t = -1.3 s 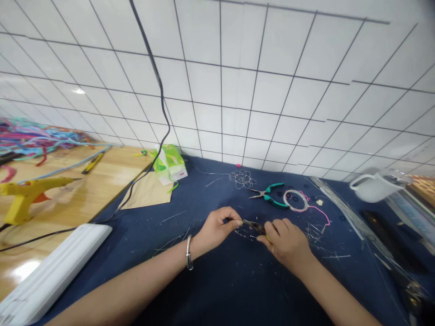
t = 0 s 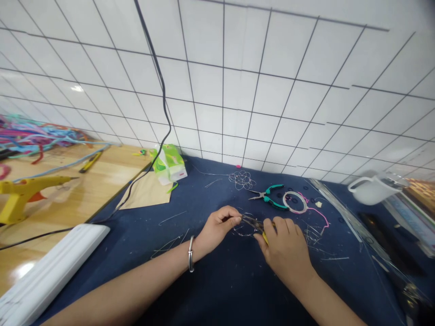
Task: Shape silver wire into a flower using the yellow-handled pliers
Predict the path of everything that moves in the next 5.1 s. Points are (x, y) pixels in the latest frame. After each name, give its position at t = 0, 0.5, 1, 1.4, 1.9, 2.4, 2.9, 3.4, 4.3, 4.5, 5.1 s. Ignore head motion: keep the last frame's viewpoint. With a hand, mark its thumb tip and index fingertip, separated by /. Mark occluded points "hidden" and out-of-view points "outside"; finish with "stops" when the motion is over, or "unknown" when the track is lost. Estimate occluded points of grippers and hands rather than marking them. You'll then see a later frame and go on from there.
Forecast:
silver wire ring with petal loops: (245, 226) (245, 227) (244, 228) (243, 228) (246, 236) (247, 238) (244, 237) (242, 242) (242, 232) stops
left hand: (240, 219)/(240, 220) (240, 220)/(240, 222) (240, 220)/(238, 221) (239, 218)/(238, 220) (241, 222)/(239, 223) (241, 223)/(239, 224) (243, 228)/(242, 228) (244, 228)/(242, 228) (239, 221)/(235, 222) stops
right hand: (261, 234)/(266, 225) (262, 236)/(267, 226) (262, 236)/(266, 227) (265, 238)/(268, 227) (256, 232)/(257, 221) (259, 234)/(258, 224) (256, 231)/(251, 228) (254, 232)/(249, 231) (261, 238)/(261, 224) stops

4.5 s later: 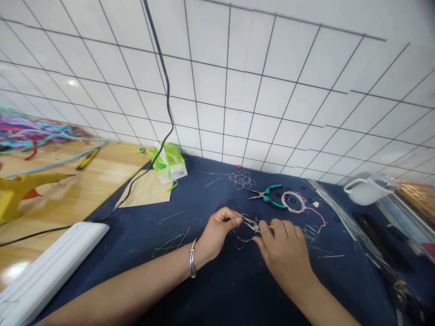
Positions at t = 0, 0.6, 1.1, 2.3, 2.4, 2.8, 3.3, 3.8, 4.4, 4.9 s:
yellow-handled pliers: (260, 228) (260, 229) (260, 229) (250, 214) (250, 214) (250, 214) (253, 213) (252, 214) stops
silver wire ring with petal loops: (244, 230) (245, 231) (246, 230) (237, 218) stops
left hand: (241, 220)/(237, 221) (243, 222)/(238, 223) (242, 222)/(238, 222) (233, 207)/(229, 209) (233, 207)/(230, 209) (233, 207)/(230, 209) (234, 206)/(233, 206) stops
right hand: (262, 237)/(261, 223) (263, 236)/(262, 224) (261, 238)/(262, 224) (252, 219)/(254, 209) (252, 219)/(254, 210) (253, 219)/(254, 211) (255, 218)/(258, 210) (254, 220)/(257, 210) (255, 218)/(256, 213) (255, 220)/(256, 215)

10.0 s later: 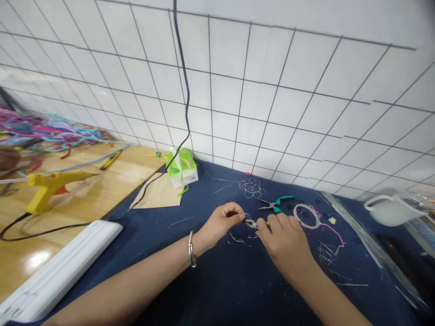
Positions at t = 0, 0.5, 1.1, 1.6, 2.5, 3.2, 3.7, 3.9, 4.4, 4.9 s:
yellow-handled pliers: (257, 226) (257, 225) (260, 224) (260, 222) (253, 235) (256, 239) stops
silver wire ring with petal loops: (242, 231) (240, 229) (244, 225) (246, 225) (252, 217) (257, 223) (255, 223) (254, 223) (252, 223) (251, 220)
left hand: (244, 215)/(244, 217) (241, 221)/(242, 218) (239, 218)/(239, 219) (241, 217)/(240, 218) (238, 214)/(239, 217) (242, 222)/(243, 224) (240, 222)/(244, 224) stops
right hand: (266, 229)/(262, 222) (265, 229)/(261, 221) (266, 228)/(262, 218) (264, 228)/(263, 217) (258, 240)/(251, 247) (261, 236)/(251, 244) (263, 237)/(252, 247) (263, 238)/(253, 248) (260, 239)/(254, 250) (258, 240)/(253, 250)

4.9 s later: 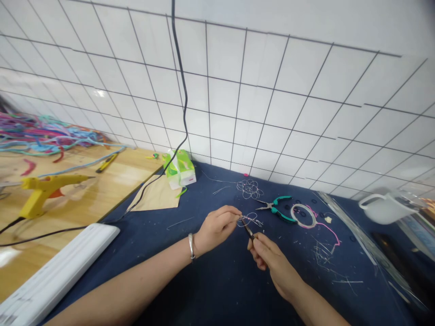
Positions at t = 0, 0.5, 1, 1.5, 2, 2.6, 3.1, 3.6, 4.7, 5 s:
silver wire ring with petal loops: (249, 220) (248, 219) (248, 223) (251, 227) (253, 229) (250, 227) (250, 228) (250, 227) (237, 233) (237, 232)
right hand: (256, 239)/(251, 250) (258, 238)/(253, 247) (258, 238)/(254, 249) (259, 239)/(257, 249) (258, 241)/(256, 241) (258, 237)/(254, 246) (259, 236)/(254, 246) (261, 236)/(254, 247) (260, 236)/(254, 249) (260, 236)/(251, 250)

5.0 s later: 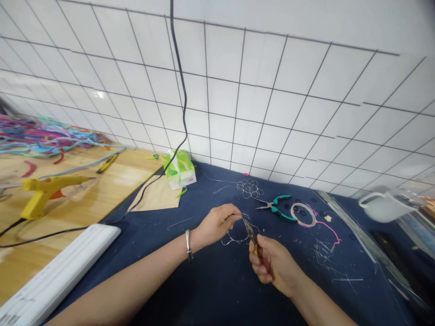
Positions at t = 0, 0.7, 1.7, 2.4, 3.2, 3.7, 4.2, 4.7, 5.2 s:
yellow-handled pliers: (255, 240) (267, 238) (263, 240) (265, 236) (263, 237) (260, 238) stops
silver wire ring with petal loops: (237, 231) (235, 243) (235, 246) (237, 241) (238, 230) (244, 243) (242, 245) (245, 242) (245, 242)
left hand: (239, 216)/(241, 221) (241, 224)/(244, 229) (242, 229)/(244, 232) (242, 222)/(246, 225) (240, 214)/(239, 222) (245, 224)/(247, 229) (244, 221)/(244, 231) (245, 219)/(247, 228) (243, 219)/(242, 226)
right hand: (260, 235)/(251, 249) (266, 244)/(265, 246) (267, 245)/(265, 243) (268, 241)/(267, 241) (262, 240)/(262, 242) (257, 234)/(250, 239) (254, 234)/(252, 244) stops

